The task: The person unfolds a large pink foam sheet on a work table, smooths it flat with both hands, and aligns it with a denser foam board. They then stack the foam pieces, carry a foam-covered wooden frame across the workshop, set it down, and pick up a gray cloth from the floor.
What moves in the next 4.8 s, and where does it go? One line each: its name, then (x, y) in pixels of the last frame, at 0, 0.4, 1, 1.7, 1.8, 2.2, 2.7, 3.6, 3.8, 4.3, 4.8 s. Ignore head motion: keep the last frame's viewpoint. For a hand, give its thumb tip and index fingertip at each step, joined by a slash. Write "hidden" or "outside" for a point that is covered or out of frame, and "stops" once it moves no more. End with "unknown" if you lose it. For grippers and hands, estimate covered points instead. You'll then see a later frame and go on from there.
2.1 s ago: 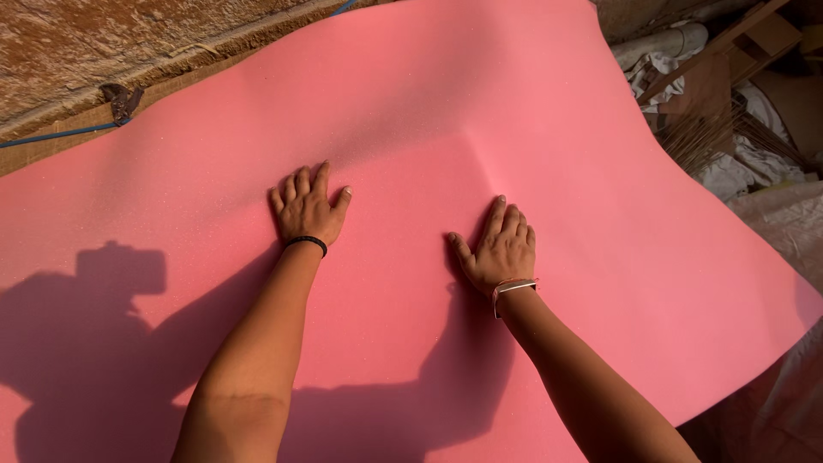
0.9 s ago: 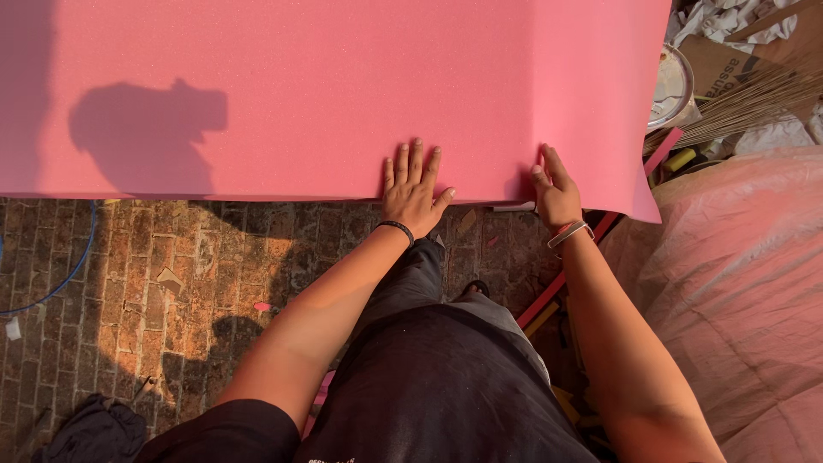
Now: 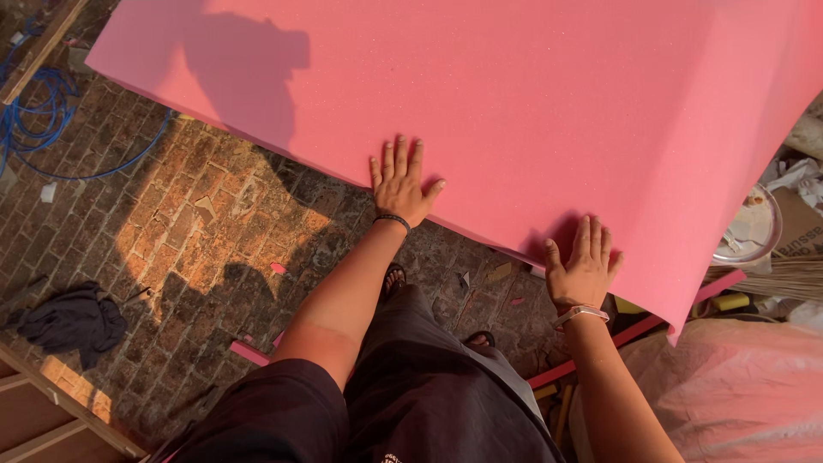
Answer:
left hand: (444, 180)/(417, 138) (385, 147)/(366, 110) (428, 21)/outside outside outside outside outside (180, 97)/(184, 59) (180, 94)/(179, 55) (273, 163)/(291, 132) (334, 192)/(363, 171)
right hand: (549, 239)/(586, 216) (431, 203)/(445, 159) (428, 32)/(462, 3) outside outside outside outside (195, 100)/(218, 79) (201, 128)/(224, 107) (261, 158)/(302, 157) (341, 189)/(381, 201)

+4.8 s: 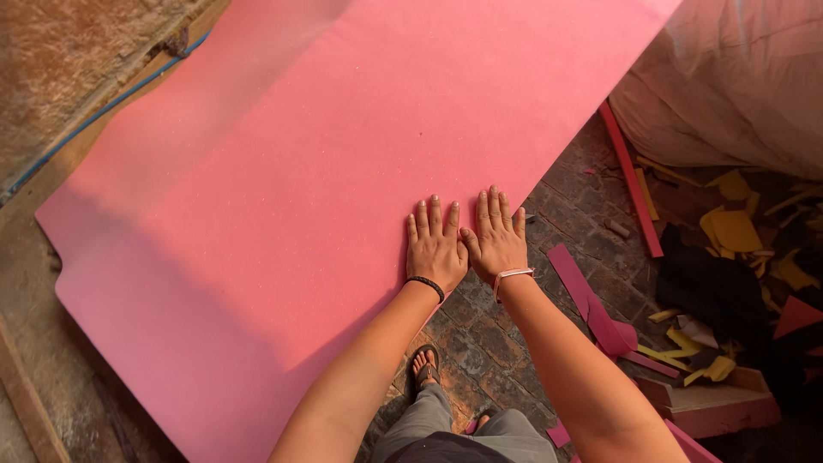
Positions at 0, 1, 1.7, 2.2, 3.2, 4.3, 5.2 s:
left hand: (461, 239)/(452, 200) (470, 142)/(442, 111) (427, 6)/outside outside (326, 176)/(292, 155) (149, 233)/(113, 225) (280, 393)/(230, 380)
right hand: (463, 227)/(486, 192) (580, 23)/(615, 4) outside outside (428, 138)/(432, 94) (248, 132)/(252, 96) (327, 327)/(318, 285)

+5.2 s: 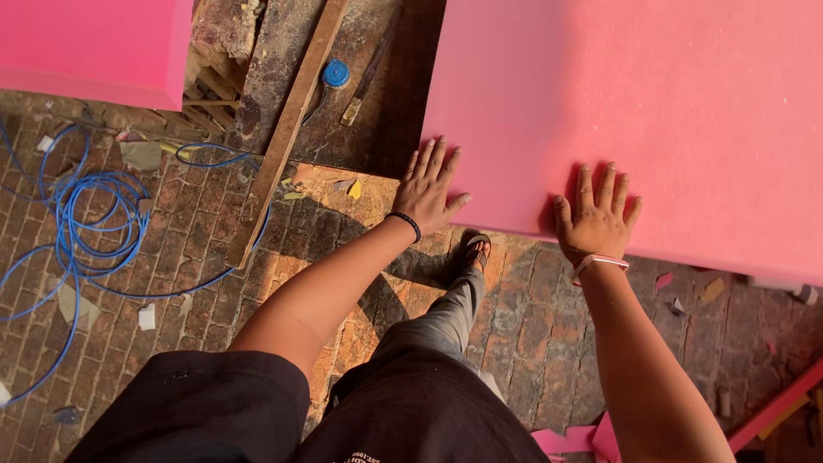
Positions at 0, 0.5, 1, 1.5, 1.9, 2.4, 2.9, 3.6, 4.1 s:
left hand: (466, 192)/(453, 144) (544, 265)/(534, 195) (660, 319)/(702, 253) (782, 359)/outside outside outside outside outside outside/(803, 118)
right hand: (558, 198)/(588, 164) (577, 306)/(599, 290) (680, 329)/(691, 321) outside outside outside outside outside outside

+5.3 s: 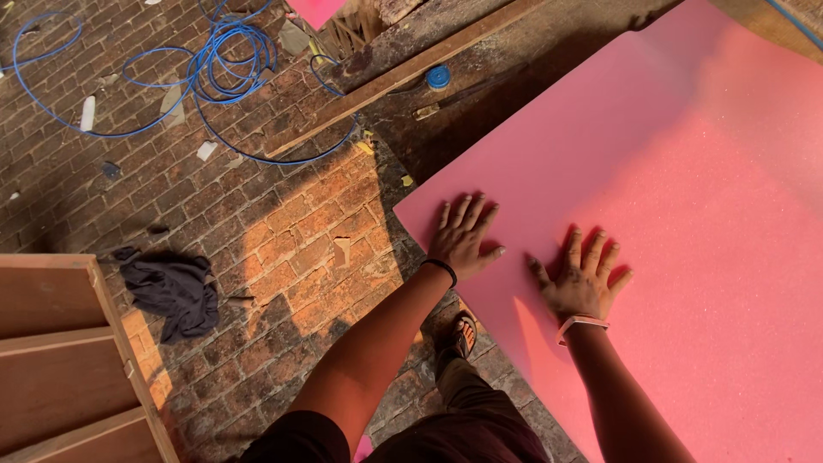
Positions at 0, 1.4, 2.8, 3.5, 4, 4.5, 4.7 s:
long metal blade knife: (460, 96) (460, 96) (452, 100) (478, 128) (531, 356) outside outside
left hand: (500, 250)/(492, 204) (623, 157)/(642, 111) (423, 143)/(418, 130) (461, 171)/(457, 169) (472, 306)/(472, 304) (609, 229)/(604, 223) (616, 258)/(606, 254)
right hand: (529, 259)/(580, 226) (554, 189)/(604, 179) (475, 224)/(515, 209) (466, 257)/(499, 251) (495, 325)/(498, 310) (490, 447)/(493, 429) outside

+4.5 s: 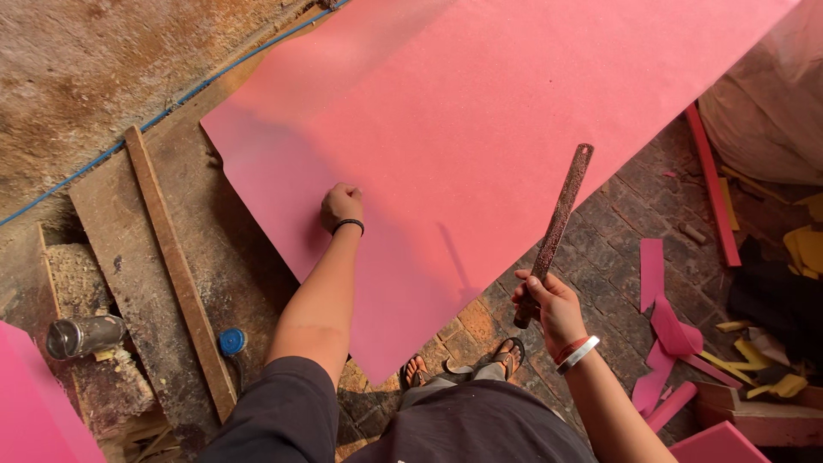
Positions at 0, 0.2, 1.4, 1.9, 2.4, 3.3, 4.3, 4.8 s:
large light pink foam sheet: (450, 129) (450, 129) (450, 129) (471, 54) outside hidden (629, 200) (688, 24)
thick dark pink foam board: hidden hidden hidden (523, 154) (438, 32) outside (399, 139) (408, 133)
long metal blade knife: (556, 231) (609, 216) (670, 140) (656, 98) outside outside (681, 11) (722, 16)
left hand: (358, 187)/(353, 190) (380, 182)/(378, 189) (611, 179)/(600, 134) (558, 161)/(533, 118) outside unknown
right hand: (533, 277)/(520, 275) (580, 261)/(565, 255) (638, 159)/(624, 155) (636, 101)/(615, 88) outside outside (690, 57)/(683, 47) (740, 58)/(727, 58)

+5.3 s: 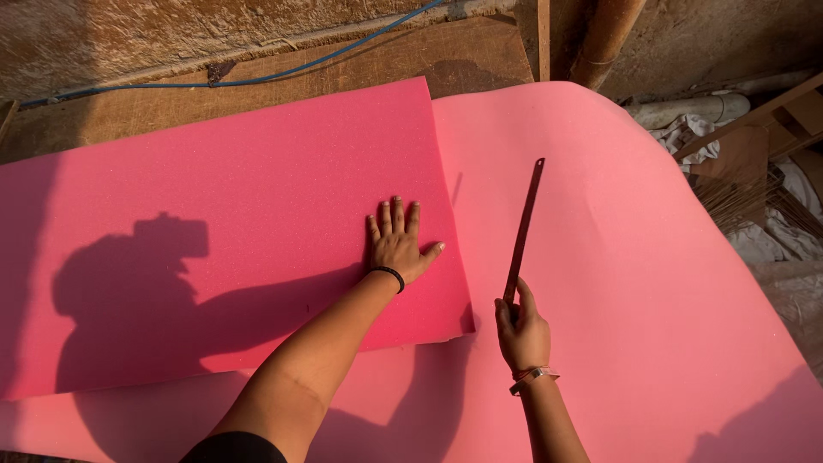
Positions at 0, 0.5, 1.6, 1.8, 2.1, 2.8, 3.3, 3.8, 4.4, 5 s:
large light pink foam sheet: (592, 296) (592, 296) (592, 296) (592, 296) (592, 296) (592, 296) (269, 435) (179, 420) (146, 422) (151, 435)
long metal blade knife: (523, 234) (440, 149) (455, 254) (466, 309) (483, 397) (493, 438) (222, 413) (116, 370) (24, 375) (31, 375)
left hand: (439, 247)/(410, 205) (434, 247)/(407, 201) (434, 249)/(409, 206) (437, 247)/(412, 204) (437, 245)/(410, 207) (337, 410)/(320, 367) outside/(131, 453) (81, 460)/outside (34, 459)/(52, 456) (0, 433)/(5, 427)
right hand: (498, 301)/(515, 278) (448, 186)/(449, 164) (472, 315)/(467, 285) (484, 373)/(477, 337) (495, 460)/(494, 420) outside (275, 462)/(289, 437) (163, 387)/(176, 373) (73, 371)/(81, 363) (76, 376)/(49, 372)

